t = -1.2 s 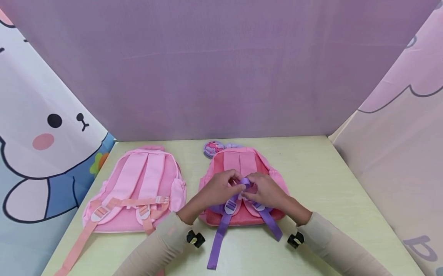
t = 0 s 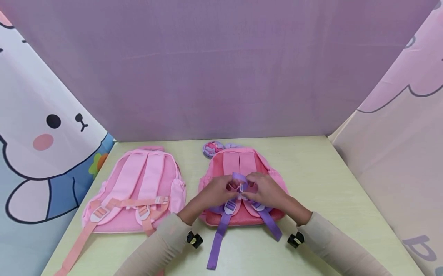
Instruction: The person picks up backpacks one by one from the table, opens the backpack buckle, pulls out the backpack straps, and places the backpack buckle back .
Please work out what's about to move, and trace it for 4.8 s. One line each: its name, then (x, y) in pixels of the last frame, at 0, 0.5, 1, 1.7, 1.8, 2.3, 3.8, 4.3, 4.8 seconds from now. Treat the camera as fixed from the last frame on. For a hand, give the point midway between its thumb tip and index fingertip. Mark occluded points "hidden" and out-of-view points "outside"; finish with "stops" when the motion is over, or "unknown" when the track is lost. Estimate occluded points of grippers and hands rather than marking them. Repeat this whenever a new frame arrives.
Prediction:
right hand: (243, 192) (243, 192) (246, 192) (248, 191) (249, 191) (249, 191) (257, 188) (260, 188) (263, 189)

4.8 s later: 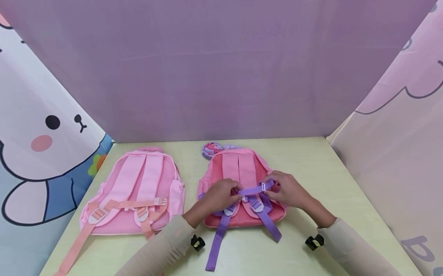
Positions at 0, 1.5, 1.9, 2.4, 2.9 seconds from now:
right hand: (262, 190) (271, 193) (273, 193) (275, 193) unknown

